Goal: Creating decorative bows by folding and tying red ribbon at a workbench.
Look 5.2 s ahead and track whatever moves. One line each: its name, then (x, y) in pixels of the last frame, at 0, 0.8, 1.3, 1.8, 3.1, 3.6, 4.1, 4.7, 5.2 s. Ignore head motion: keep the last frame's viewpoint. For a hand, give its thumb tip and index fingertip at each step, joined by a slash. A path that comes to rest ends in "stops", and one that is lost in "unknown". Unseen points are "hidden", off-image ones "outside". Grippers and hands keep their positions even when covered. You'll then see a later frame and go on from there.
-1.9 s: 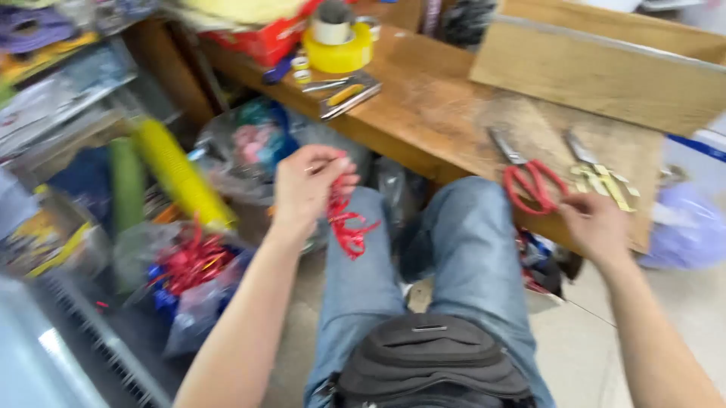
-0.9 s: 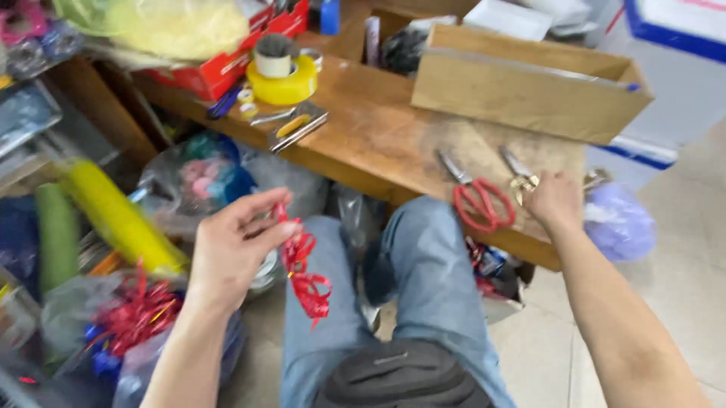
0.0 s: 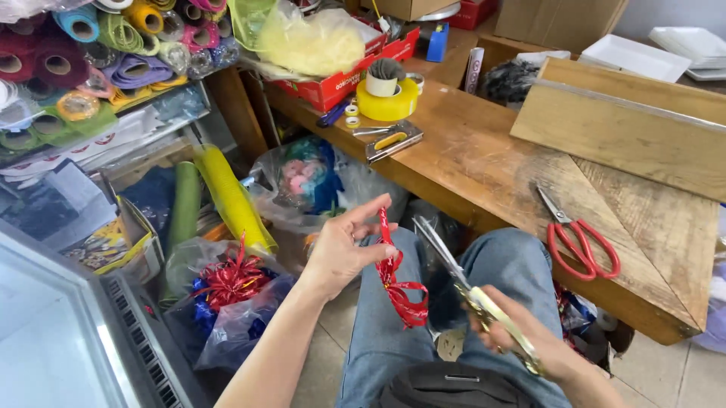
red ribbon bow: (397, 283) (406, 297) (411, 292) (230, 284) stops
gold-handled scissors: (471, 295) (437, 285) (491, 274) hidden (659, 243) stops
long red printed ribbon: hidden hidden hidden (253, 219) (551, 231) (496, 266) (462, 286) (504, 290) (549, 330)
left hand: (395, 251)/(389, 196) (408, 271)/(397, 215) (394, 267)/(377, 210) (219, 244)/(214, 213) (477, 319)/(483, 298) unknown
right hand: (489, 325)/(463, 313) (467, 312)/(424, 311) (541, 315)/(505, 317) (543, 257)/(514, 261) (610, 258)/(571, 271) unknown

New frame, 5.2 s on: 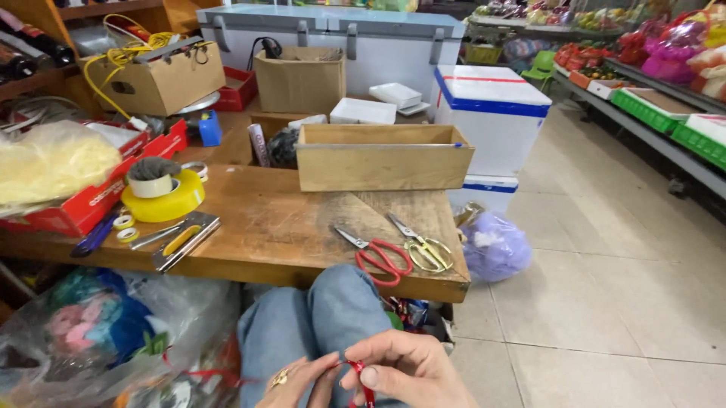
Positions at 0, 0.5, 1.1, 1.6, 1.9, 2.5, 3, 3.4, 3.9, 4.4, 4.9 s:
long red printed ribbon: (361, 376) (384, 319) (360, 340) (361, 351) (357, 347) (291, 335) (294, 336) (329, 340) (330, 339) (328, 324) (339, 317)
left hand: (328, 366)/(334, 355) (336, 369)/(338, 360) (343, 369)/(347, 357) (353, 372)/(358, 363) (355, 372)/(357, 362) (294, 335)/(297, 332) (292, 329)/(294, 327) (332, 346)/(334, 346) (331, 345)/(334, 344) (331, 330)/(330, 328) (342, 323)/(343, 322)
right hand: (362, 369)/(348, 353) (403, 330)/(402, 298) (370, 352)/(371, 344) (363, 364)/(366, 363) (359, 356)/(360, 352) (355, 321)/(352, 295) (326, 369)/(323, 363) (333, 329)/(330, 338) (337, 330)/(338, 339) (335, 337)/(337, 336) (348, 330)/(345, 329)

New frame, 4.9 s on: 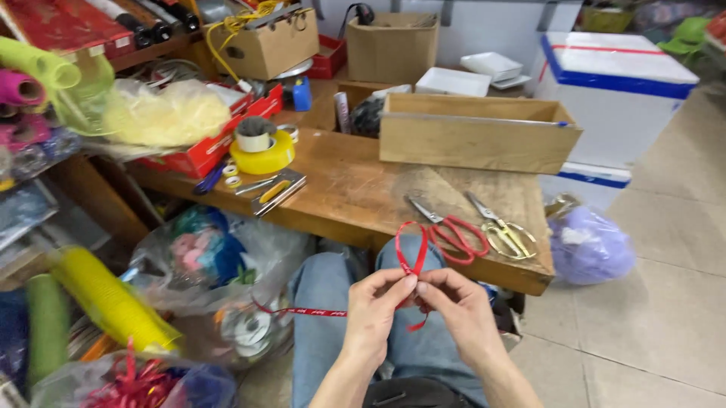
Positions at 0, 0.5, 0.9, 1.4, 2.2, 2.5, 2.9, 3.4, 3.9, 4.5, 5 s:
long red printed ribbon: (413, 274) (392, 277) (330, 255) (394, 285) (407, 282) (408, 280) (404, 284) (404, 284) (406, 288) (408, 292) (411, 291)
left hand: (416, 279)/(416, 279) (391, 275)/(387, 276) (336, 263)/(335, 261) (398, 286)/(393, 287) (405, 293)/(404, 282) (405, 293)/(409, 280) (402, 293)/(402, 280) (402, 294)/(404, 281) (401, 295)/(403, 282) (404, 298)/(407, 282) (398, 295)/(395, 268)
right hand: (419, 288)/(417, 286) (417, 289)/(414, 280) (421, 268)/(415, 259) (404, 293)/(401, 290) (409, 286)/(413, 292) (412, 291)/(414, 293) (401, 291)/(403, 291) (402, 292)/(405, 289) (407, 294)/(410, 294) (407, 296)/(408, 294) (414, 290)/(414, 288)

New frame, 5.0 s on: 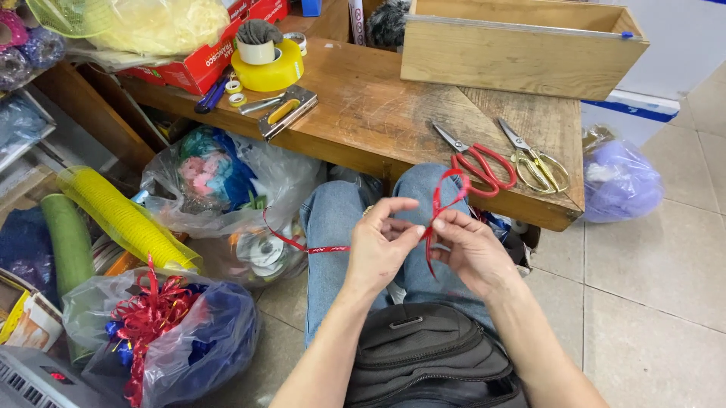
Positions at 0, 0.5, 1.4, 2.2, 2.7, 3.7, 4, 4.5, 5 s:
long red printed ribbon: (432, 224) (463, 214) (473, 211) (444, 239) (442, 228) (409, 238) stops
left hand: (419, 228)/(417, 199) (373, 225)/(383, 236) (370, 225)/(361, 212) (402, 203)/(391, 193) (362, 222)/(368, 218) (395, 249)/(395, 225) (402, 251)/(397, 223) (407, 252)/(401, 221) (401, 247)/(393, 214)
right hand: (435, 223)/(435, 221) (471, 210)/(468, 206) (486, 207)/(483, 204) (450, 224)/(448, 225) (445, 224)/(445, 222) (414, 240)/(411, 239) (409, 241)/(406, 241) (409, 241)/(406, 238) (403, 244)/(405, 241)

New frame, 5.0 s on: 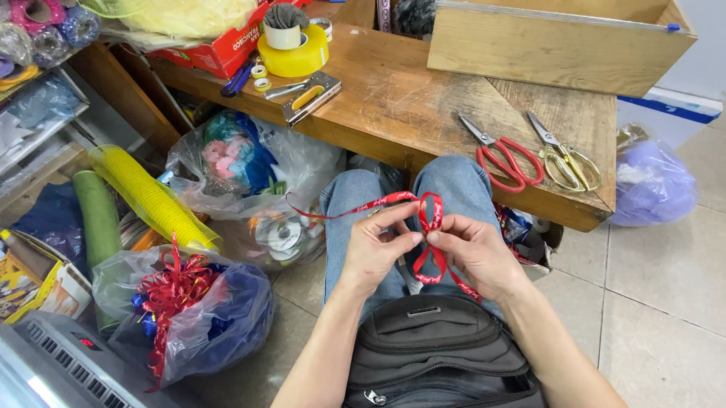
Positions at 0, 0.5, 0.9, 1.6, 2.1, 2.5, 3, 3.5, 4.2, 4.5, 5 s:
long red printed ribbon: (430, 232) (422, 230) (425, 229) (470, 219) (516, 192) (479, 192) (438, 217) (431, 220) (431, 222) (433, 223) (441, 227)
left hand: (423, 238)/(417, 204) (416, 231)/(413, 198) (419, 230)/(413, 197) (412, 217)/(410, 197) (410, 185)/(413, 180) (412, 200)/(413, 201) (420, 231)/(419, 195) (422, 237)/(419, 198) (426, 237)/(421, 197) (425, 237)/(422, 199) (425, 232)/(429, 189)
right hand: (426, 236)/(428, 233) (427, 234)/(427, 225) (426, 232)/(427, 214) (491, 209)/(484, 208) (566, 188)/(553, 176) (469, 203)/(463, 198) (437, 220)/(426, 213) (426, 226)/(420, 217) (427, 224)/(422, 216) (424, 227)/(420, 214) (435, 219)/(438, 205)

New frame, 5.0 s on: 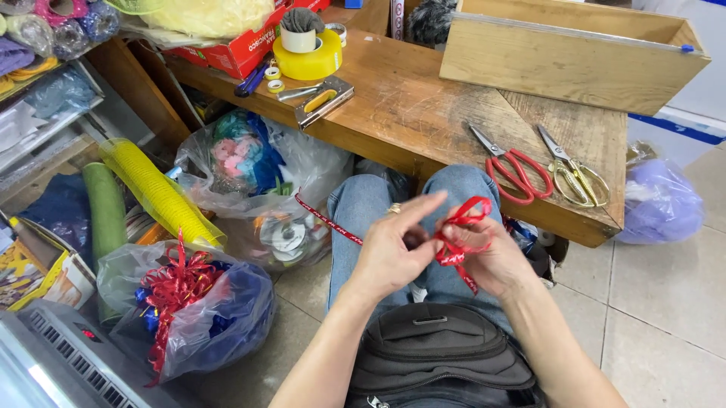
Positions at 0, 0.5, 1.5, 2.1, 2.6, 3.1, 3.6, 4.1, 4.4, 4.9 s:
long red printed ribbon: (451, 236) (505, 212) (544, 207) (480, 236) (452, 234) stops
left hand: (436, 240)/(442, 197) (384, 221)/(399, 219) (405, 136)/(400, 133) (433, 220)/(435, 183) (435, 244)/(438, 204) (435, 245)/(443, 205) (436, 247)/(443, 205) (437, 247)/(440, 204) (437, 244)/(441, 198) (440, 249)/(442, 204)
right hand: (445, 227)/(448, 213) (505, 210)/(515, 202) (537, 211)/(544, 200) (466, 235)/(467, 226) (447, 234)/(445, 225) (444, 231)/(441, 221) (443, 232)/(440, 221) (440, 234)/(438, 221) (439, 236)/(439, 222) (435, 238)/(436, 221)

